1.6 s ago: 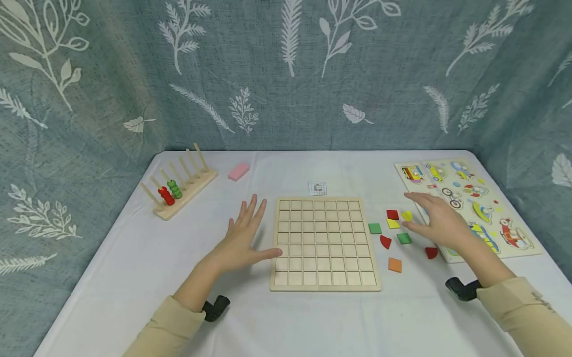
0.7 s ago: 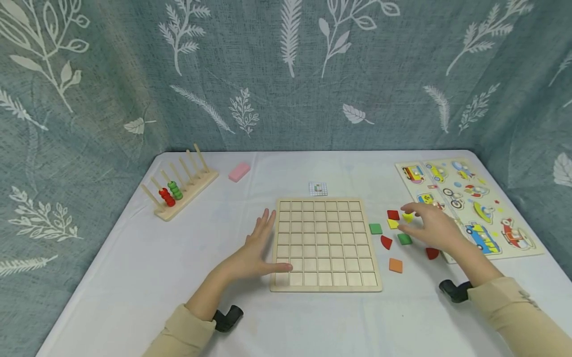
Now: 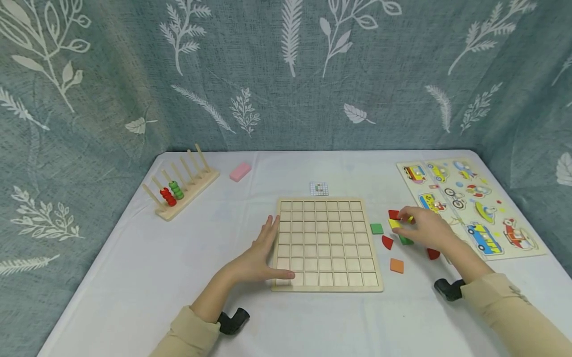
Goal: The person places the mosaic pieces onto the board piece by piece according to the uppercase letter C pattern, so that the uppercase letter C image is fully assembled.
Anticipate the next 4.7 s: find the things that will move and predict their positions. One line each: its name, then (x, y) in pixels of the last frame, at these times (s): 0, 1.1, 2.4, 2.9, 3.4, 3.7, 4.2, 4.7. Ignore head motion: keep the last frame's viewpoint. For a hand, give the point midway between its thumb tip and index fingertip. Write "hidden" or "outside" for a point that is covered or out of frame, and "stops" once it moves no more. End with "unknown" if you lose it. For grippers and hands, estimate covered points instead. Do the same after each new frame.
yellow quarter-circle mosaic piece: (394, 224) (395, 224) (396, 224) (390, 221) (380, 220) (372, 220) (359, 220) (347, 218)
right hand: (380, 225) (380, 225) (382, 225) (375, 221) (366, 220) (360, 220) (346, 219) (335, 217)

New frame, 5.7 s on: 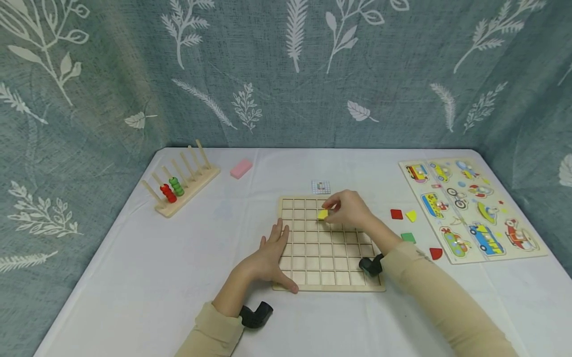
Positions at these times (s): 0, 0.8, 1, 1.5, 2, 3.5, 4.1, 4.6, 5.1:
right hand: (312, 213) (302, 212) (301, 212) (301, 213) (300, 213) (320, 209) (334, 207) (348, 206) (359, 205)

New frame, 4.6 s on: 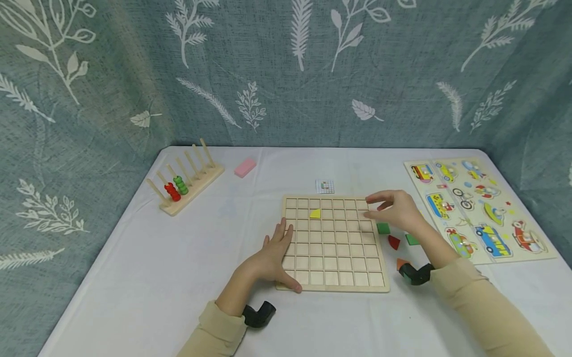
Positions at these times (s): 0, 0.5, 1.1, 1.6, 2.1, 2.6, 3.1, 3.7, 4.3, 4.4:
right hand: (352, 205) (363, 205) (376, 209) (382, 211) stops

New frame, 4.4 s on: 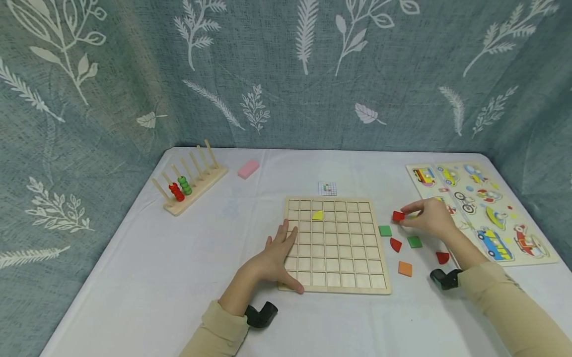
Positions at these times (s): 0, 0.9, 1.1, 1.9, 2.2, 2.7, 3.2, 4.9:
red square mosaic piece: (398, 216) (376, 213) (369, 214) (344, 213) (338, 214) (331, 215) stops
right hand: (386, 216) (364, 214) (358, 214) (335, 214) (329, 213) (321, 214) (320, 214) (326, 212)

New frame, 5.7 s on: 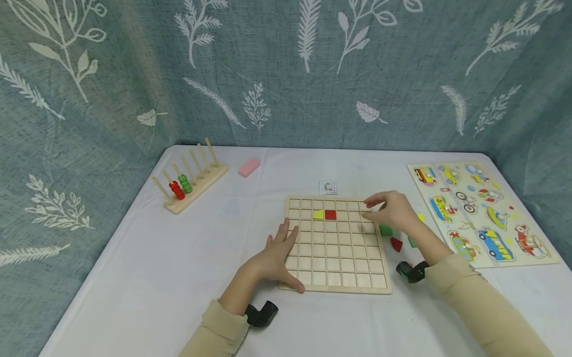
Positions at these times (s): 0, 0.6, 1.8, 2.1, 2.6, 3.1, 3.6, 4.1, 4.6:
yellow quarter-circle mosaic piece: (421, 217) (421, 217) (421, 217) (420, 218) (418, 217) (418, 217) (419, 217) (417, 217) (406, 216)
right hand: (351, 208) (374, 207) (400, 212) (401, 214) (403, 217) (402, 218) (402, 219) (399, 218) (389, 216)

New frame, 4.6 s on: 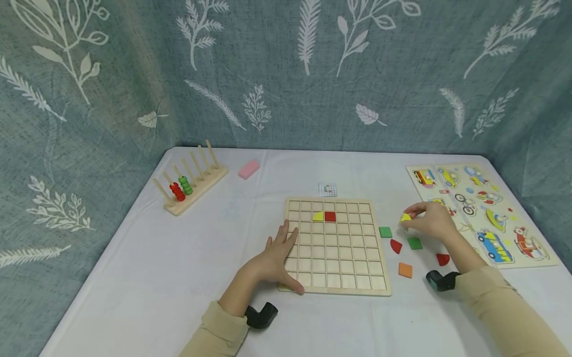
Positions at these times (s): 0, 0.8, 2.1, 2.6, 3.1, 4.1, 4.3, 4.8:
yellow quarter-circle mosaic piece: (406, 217) (389, 215) (356, 212) (349, 213) (343, 213) stops
right hand: (388, 217) (372, 216) (340, 212) (333, 213) (329, 213) stops

